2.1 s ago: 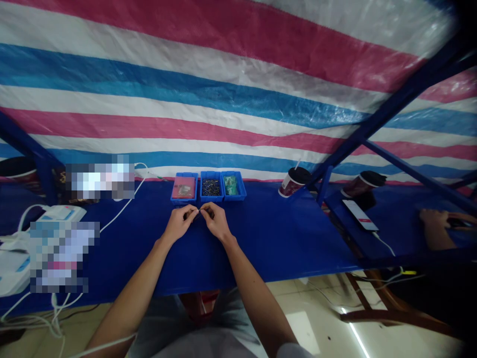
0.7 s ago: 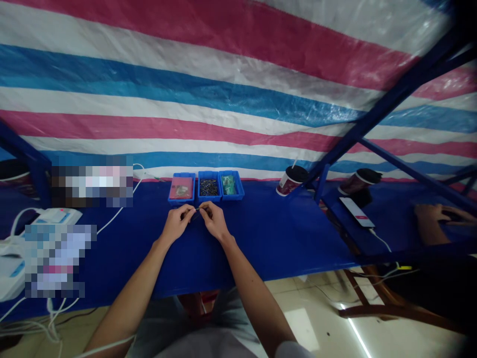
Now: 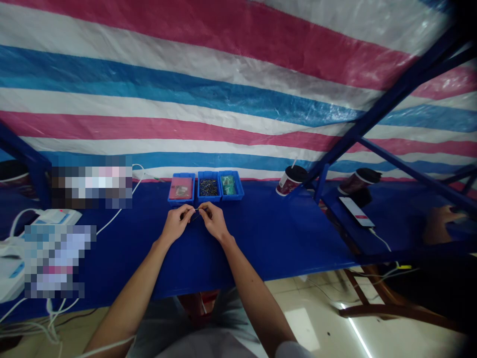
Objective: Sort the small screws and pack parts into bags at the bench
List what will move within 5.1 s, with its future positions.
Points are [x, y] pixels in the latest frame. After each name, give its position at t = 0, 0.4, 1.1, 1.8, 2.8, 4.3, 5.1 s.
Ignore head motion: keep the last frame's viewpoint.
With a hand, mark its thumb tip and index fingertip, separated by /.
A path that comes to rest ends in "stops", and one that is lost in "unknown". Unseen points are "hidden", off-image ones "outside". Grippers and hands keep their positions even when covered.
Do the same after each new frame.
right hand: [200, 210]/[199, 209] [202, 207]/[202, 215] [211, 201]/[209, 211] [198, 216]/[196, 214] [200, 209]/[200, 210] [200, 212]/[197, 214] [200, 211]/[199, 214]

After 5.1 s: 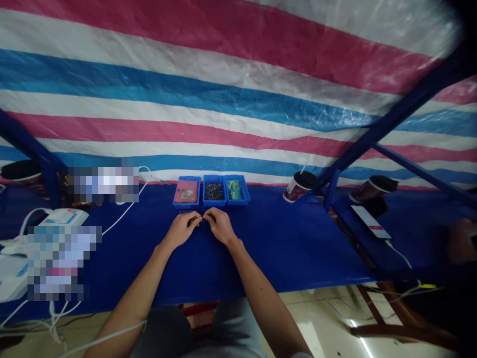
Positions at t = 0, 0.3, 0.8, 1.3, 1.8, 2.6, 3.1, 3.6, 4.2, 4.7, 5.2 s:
right hand: [205, 216]/[204, 219] [205, 214]/[206, 223] [206, 216]/[203, 217] [205, 215]/[204, 217] [207, 216]/[203, 217] [204, 218]/[204, 217] [204, 217]/[205, 220] [206, 213]/[209, 223] [226, 192]/[224, 199] [235, 187]/[233, 174] [236, 199]/[230, 191]

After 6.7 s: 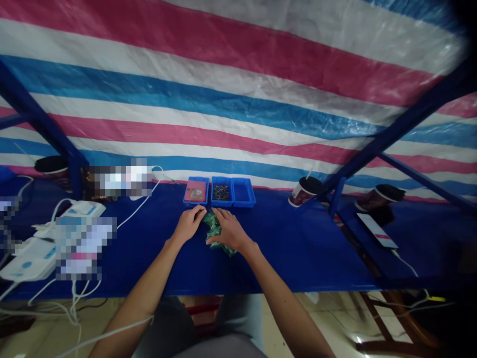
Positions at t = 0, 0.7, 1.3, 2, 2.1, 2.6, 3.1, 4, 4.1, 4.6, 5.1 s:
small green plastic bag: [230, 250] [230, 252] [213, 212] [210, 210] [210, 211] [209, 211] [208, 210] [209, 212] stops
right hand: [207, 238]/[211, 207] [232, 251]/[236, 244] [212, 218]/[217, 214] [209, 211]/[214, 216] [210, 211]/[215, 217] [221, 207]/[220, 213] [225, 203]/[219, 214] [211, 215]/[213, 220] [211, 215]/[212, 217] [213, 215]/[209, 211] [218, 212]/[211, 205]

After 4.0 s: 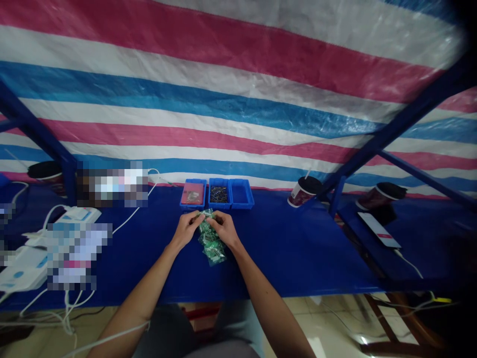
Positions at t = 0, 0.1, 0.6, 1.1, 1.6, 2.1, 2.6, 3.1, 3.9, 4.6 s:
right hand: [208, 219]/[210, 224] [208, 218]/[209, 221] [210, 219]/[206, 214] [215, 215]/[208, 208] [211, 215]/[213, 223] [208, 219]/[213, 225] stops

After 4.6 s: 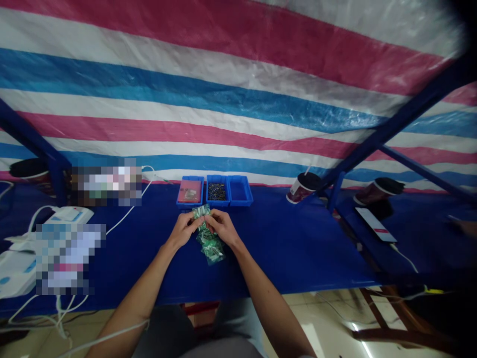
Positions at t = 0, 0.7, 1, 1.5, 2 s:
left hand: [203, 217]/[198, 227] [203, 216]/[196, 226] [203, 217]/[199, 222] [204, 218]/[203, 217] [200, 216]/[205, 215]
right hand: [206, 217]/[209, 226] [208, 215]/[211, 222] [206, 218]/[208, 221] [208, 216]/[209, 215] [210, 215]/[208, 210]

